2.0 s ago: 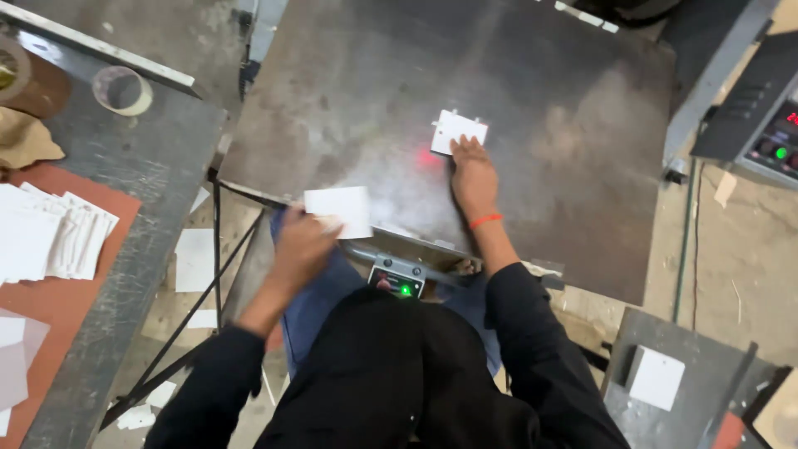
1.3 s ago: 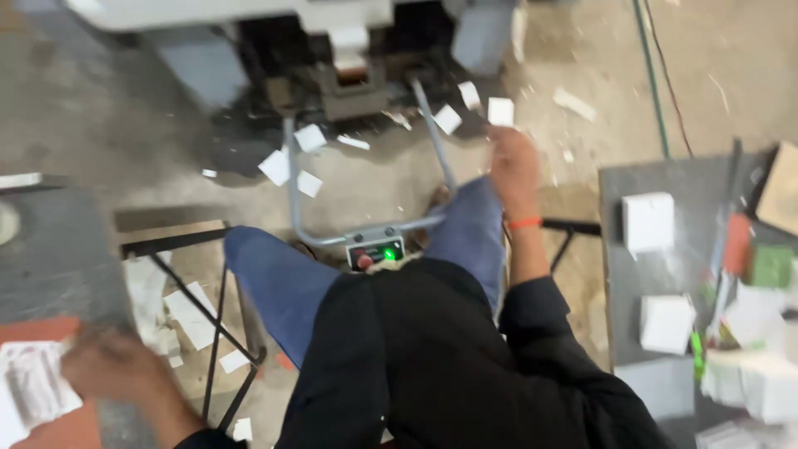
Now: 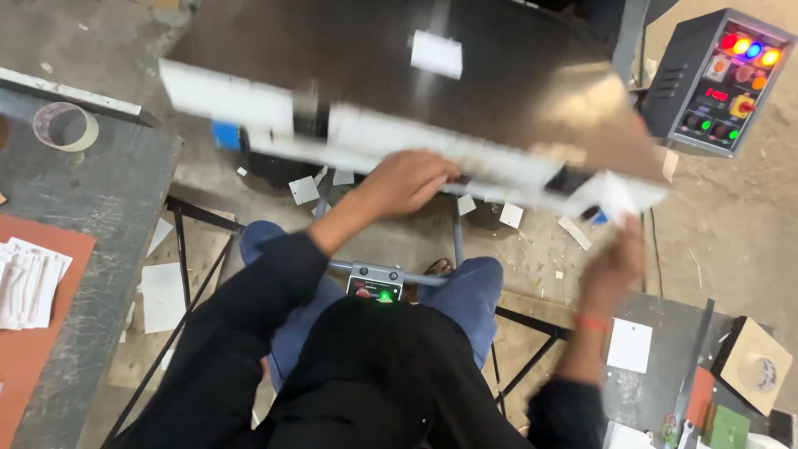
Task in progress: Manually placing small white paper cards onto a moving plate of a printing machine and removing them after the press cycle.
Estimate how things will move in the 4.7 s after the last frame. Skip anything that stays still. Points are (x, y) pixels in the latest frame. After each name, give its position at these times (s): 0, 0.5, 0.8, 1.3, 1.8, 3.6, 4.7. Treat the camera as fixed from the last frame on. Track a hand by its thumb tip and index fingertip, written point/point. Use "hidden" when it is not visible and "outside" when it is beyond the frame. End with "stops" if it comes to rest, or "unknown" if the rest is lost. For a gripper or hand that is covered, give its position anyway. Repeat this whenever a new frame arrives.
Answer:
white paper card: (436, 54) (310, 209) outside hidden hidden hidden hidden
white paper card: (615, 196) (396, 120) (407, 64) hidden hidden outside hidden
white paper card: (630, 345) (630, 345) (630, 345) (630, 345) (650, 318) hidden hidden
white paper card: hidden hidden hidden hidden hidden (638, 340) (633, 320)
left hand: (441, 182)/(447, 177) (312, 241)/(322, 222) (30, 295)/(22, 275) (211, 241)/(211, 230) (357, 251)/(358, 242) (1, 308)/outside (358, 242)/(353, 241)
right hand: (618, 239)/(621, 226) (413, 149)/(401, 131) (405, 95)/(417, 80) (481, 231)/(480, 223) (627, 323)/(648, 338) unknown

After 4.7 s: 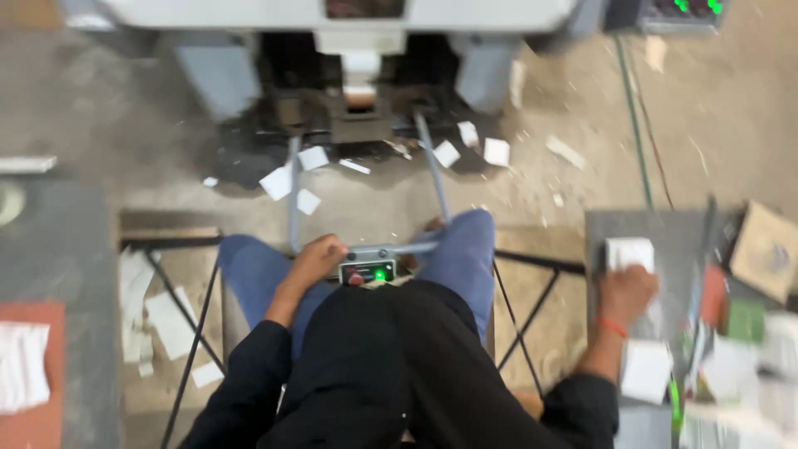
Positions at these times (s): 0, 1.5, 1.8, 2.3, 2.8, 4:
white paper card: (630, 257) hidden hidden hidden hidden outside
white paper card: hidden (624, 277) (624, 277) (635, 248) (656, 250) hidden
left hand: (343, 249)/(339, 248) (21, 407)/outside (323, 286)/(321, 279) (329, 253)/(325, 249) (358, 238)/(361, 233) outside
right hand: (623, 272)/(628, 274) (349, 90)/(350, 81) (525, 242)/(523, 233) (619, 259)/(634, 273) (658, 277)/(652, 258) (319, 47)/(323, 36)

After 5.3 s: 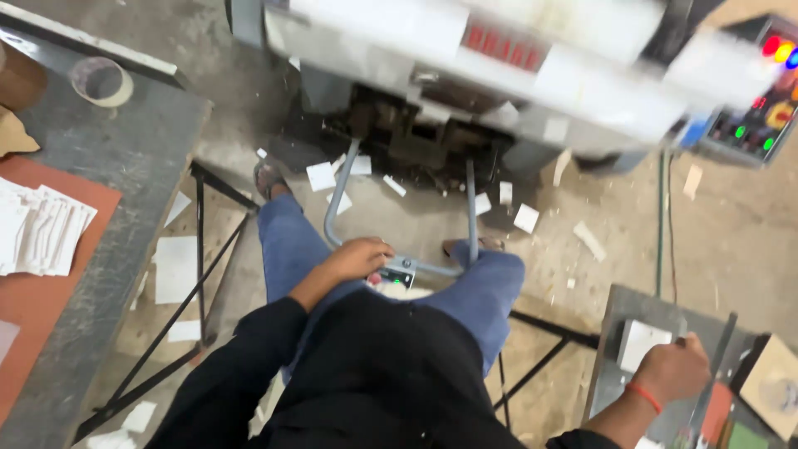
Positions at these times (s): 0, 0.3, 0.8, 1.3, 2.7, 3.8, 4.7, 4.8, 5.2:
white paper card: hidden (456, 81) (291, 175) outside hidden hidden hidden hidden hidden
white paper card: (682, 331) (595, 164) (439, 92) hidden (476, 7) outside hidden hidden hidden
white paper card: (645, 345) (645, 345) (645, 345) (645, 345) (706, 255) hidden hidden hidden outside
white paper card: hidden hidden hidden hidden (640, 343) (640, 343) (676, 322) (669, 329) (721, 259)
left hand: (389, 260)/(393, 255) (462, 190)/(466, 184) (282, 204)/(288, 191) (22, 282)/(16, 268) (450, 203)/(445, 201) outside/(9, 264) (389, 231)/(387, 229) (386, 230)/(385, 229) (435, 220)/(415, 213)
right hand: (670, 340)/(668, 338) (587, 202)/(597, 179) (445, 118)/(441, 101) unknown

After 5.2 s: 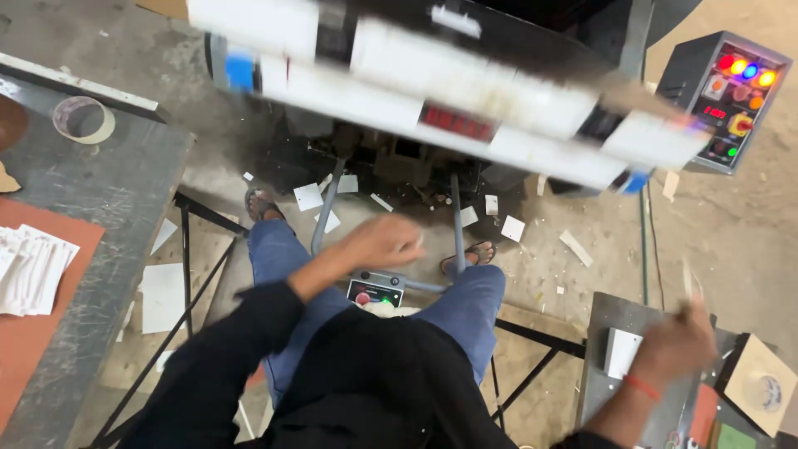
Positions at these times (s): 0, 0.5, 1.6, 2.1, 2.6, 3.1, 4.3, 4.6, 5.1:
white paper card: (455, 20) (381, 205) hidden hidden hidden hidden hidden hidden hidden
white paper card: (690, 282) (411, 153) hidden hidden (451, 64) (358, 223) hidden hidden hidden
white paper card: (625, 353) (625, 353) (629, 370) (639, 365) (653, 254) (420, 150) hidden hidden (469, 31)
white paper card: hidden hidden hidden hidden (641, 358) (641, 358) (629, 368) (638, 361) (700, 306)
left hand: (421, 251)/(401, 244) (375, 258)/(383, 221) (350, 298)/(354, 286) (364, 278)/(366, 272) (447, 219)/(435, 216) (354, 265)/(367, 237) (374, 291)/(379, 281) (373, 274)/(372, 269) (417, 252)/(410, 243)
right hand: (678, 318)/(674, 309) (422, 178)/(413, 161) (602, 368)/(630, 388) (622, 372)/(626, 382) (648, 290)/(649, 274) (427, 178)/(416, 157) (614, 364)/(629, 377) (635, 369)/(638, 378) (686, 334)/(690, 322)

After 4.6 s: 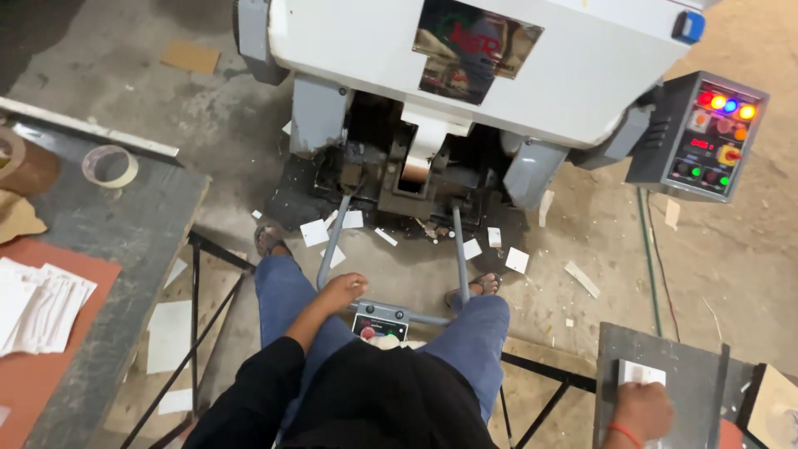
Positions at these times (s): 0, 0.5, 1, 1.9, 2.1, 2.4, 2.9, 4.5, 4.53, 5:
white paper card: hidden (438, 56) (379, 215) hidden hidden hidden hidden hidden hidden hidden
white paper card: (643, 378) (697, 324) (401, 169) hidden hidden hidden hidden hidden hidden hidden
white paper card: hidden (621, 379) (621, 379) (621, 379) (637, 374) (643, 393) (708, 348) hidden hidden hidden
white paper card: hidden hidden hidden hidden hidden hidden (642, 371) (645, 395) (640, 380) (633, 375)
left hand: (366, 292)/(366, 286) (398, 274)/(391, 265) (374, 264)/(382, 225) (215, 307)/(216, 301) (351, 334)/(361, 325) (375, 311)/(379, 303) (376, 261)/(383, 259) (224, 270)/(223, 264) (248, 266)/(246, 261) (364, 299)/(362, 296)
right hand: (639, 387)/(643, 397) (681, 353)/(686, 341) (413, 190)/(404, 171) (593, 287)/(602, 284) (621, 377)/(646, 395) (630, 393)/(636, 402) (691, 379)/(687, 369) (615, 334)/(633, 347) (619, 346)/(644, 362) (625, 378)/(627, 389)

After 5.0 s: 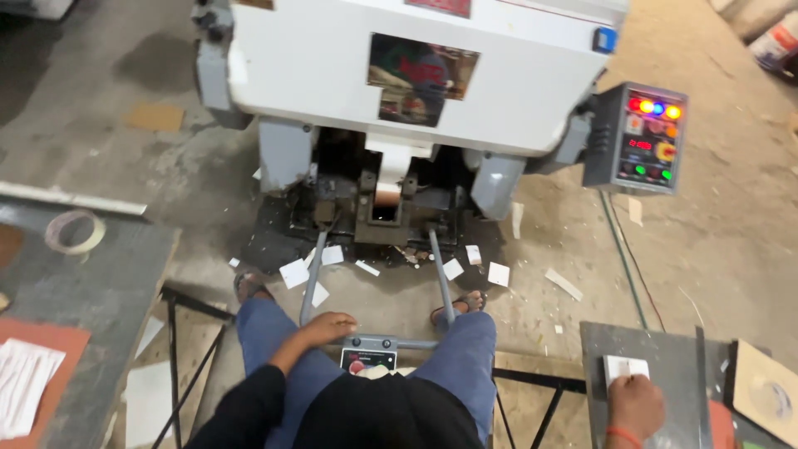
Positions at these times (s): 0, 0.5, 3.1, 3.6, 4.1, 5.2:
white paper card: (627, 373) hidden (391, 67) (375, 226) outside hidden
white paper card: hidden (625, 369) hidden (390, 196) (387, 126) hidden
white paper card: hidden hidden (618, 354) (618, 354) (618, 354) (637, 356)
left hand: (354, 333)/(353, 329) (359, 295)/(357, 293) (374, 290)/(367, 290) (388, 281)/(385, 237) (51, 378)/(14, 371) (343, 307)/(345, 298)

